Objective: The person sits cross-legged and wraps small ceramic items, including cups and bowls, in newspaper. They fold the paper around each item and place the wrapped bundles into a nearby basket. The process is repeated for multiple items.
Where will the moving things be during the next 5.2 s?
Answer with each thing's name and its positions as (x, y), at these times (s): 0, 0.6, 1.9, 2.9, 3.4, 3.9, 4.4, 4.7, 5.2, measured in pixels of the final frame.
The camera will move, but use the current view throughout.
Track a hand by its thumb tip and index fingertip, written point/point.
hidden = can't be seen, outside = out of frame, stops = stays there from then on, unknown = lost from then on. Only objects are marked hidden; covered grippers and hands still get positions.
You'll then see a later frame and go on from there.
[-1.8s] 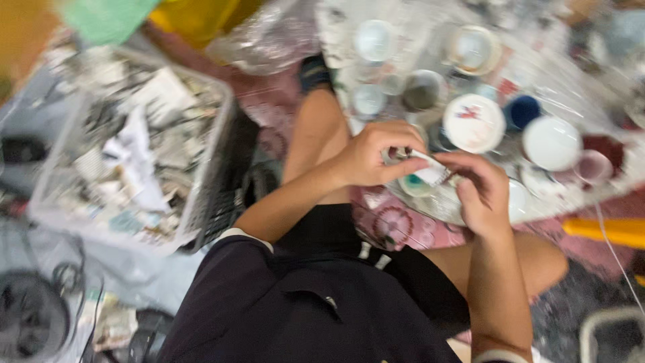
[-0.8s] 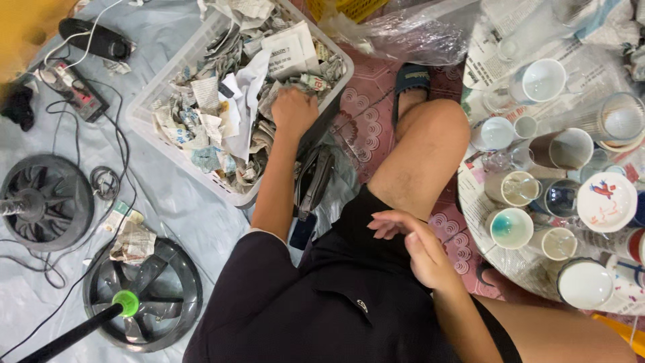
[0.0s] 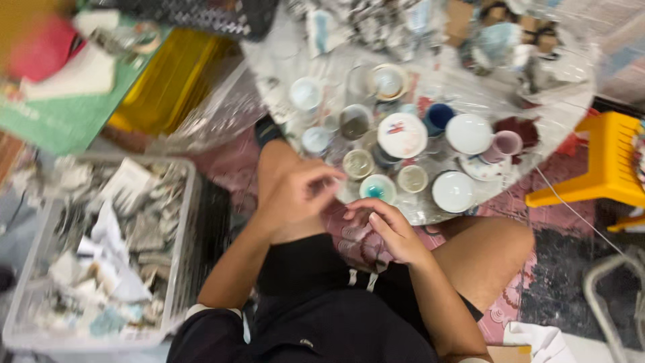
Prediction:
newspaper sheet with blue headline: (552, 77) (552, 77) (555, 76) (412, 159) (433, 152) (439, 146) (361, 104) (365, 106) (352, 101)
small grey-green ceramic dish: hidden hidden hidden hidden hidden hidden (422, 150) (421, 151) (487, 131)
left hand: (337, 186)/(342, 177) (453, 181)/(472, 157) (428, 186)/(447, 164) (372, 149)/(378, 151) (391, 163)/(388, 162) (391, 155)/(391, 157) (317, 125)/(318, 120) (323, 125)/(322, 117) (324, 127)/(324, 118)
right hand: (371, 216)/(353, 210) (505, 162)/(499, 152) (552, 108)/(561, 93) (448, 173)/(434, 154) (443, 175)/(443, 166) (463, 165)/(464, 151) (442, 153)/(450, 133) (442, 155)/(448, 135) (505, 141)/(516, 124)

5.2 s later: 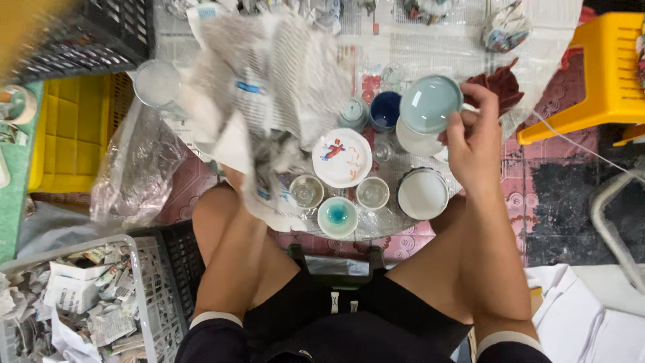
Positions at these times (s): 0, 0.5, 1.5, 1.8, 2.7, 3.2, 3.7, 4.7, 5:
newspaper sheet with blue headline: (270, 101) (305, 115) (321, 90) (351, 108) (356, 174) (361, 154) (361, 138) (372, 157) (370, 155)
small grey-green ceramic dish: (431, 104) (372, 27) (360, 48) (356, 55) stops
left hand: (250, 140)/(250, 126) (259, 141)/(257, 129) (270, 128)/(271, 115) (316, 145)/(319, 118) (313, 137)/(319, 125) (315, 142)/(316, 126) (324, 152)/(322, 132) (308, 135)/(295, 120) (304, 137)/(306, 152)
right hand: (453, 116)/(463, 89) (393, 11)/(393, 3) (391, 14)/outside (377, 125)/(378, 90) (403, 149)/(404, 144) (407, 138)/(405, 136) (415, 130)/(416, 122) (428, 130)/(431, 124) (424, 135)/(429, 129)

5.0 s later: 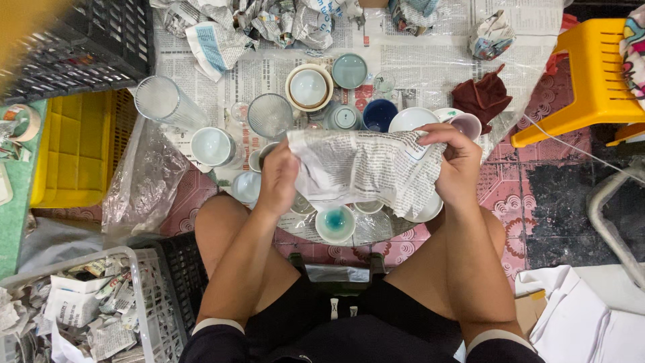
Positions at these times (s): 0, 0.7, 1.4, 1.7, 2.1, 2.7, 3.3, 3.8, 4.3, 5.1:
newspaper sheet with blue headline: (365, 169) (383, 178) (351, 202) (347, 224) (350, 203) (344, 169) (352, 166) (360, 190) (355, 186) (363, 164)
left hand: (298, 154)/(301, 168) (303, 164)/(315, 154) (335, 192)/(334, 187) (316, 178)/(303, 164) (293, 154)/(277, 127) (328, 169)/(330, 160) (331, 167)/(333, 159) (326, 173)/(333, 164) (310, 171)/(321, 146) (335, 178)/(338, 167)
right hand: (418, 147)/(422, 142) (427, 161)/(431, 165) (363, 209)/(362, 188) (366, 213)/(369, 209) (387, 189)/(388, 194) (382, 170)/(378, 167) (380, 165)/(383, 167) (385, 175)/(385, 157) (404, 163)/(391, 169) (391, 161)/(391, 147)

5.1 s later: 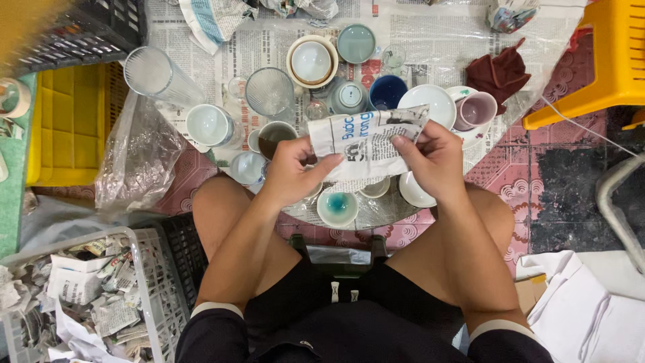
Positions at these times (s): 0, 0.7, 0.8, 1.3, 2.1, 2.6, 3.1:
newspaper sheet with blue headline: (367, 144) (363, 163) (363, 163) (369, 194) (367, 177) (360, 158) (362, 171)
left hand: (337, 159)/(340, 147) (337, 171)/(344, 159) (336, 173)/(341, 171) (354, 187)/(357, 160) (361, 173)/(357, 169) (354, 161)/(348, 159) (345, 163)/(351, 151)
right hand: (396, 141)/(396, 126) (397, 153)/(394, 142) (400, 150)/(395, 148) (395, 168)/(388, 174) (404, 139)/(400, 116) (377, 167)/(376, 139) (381, 162)/(377, 148)

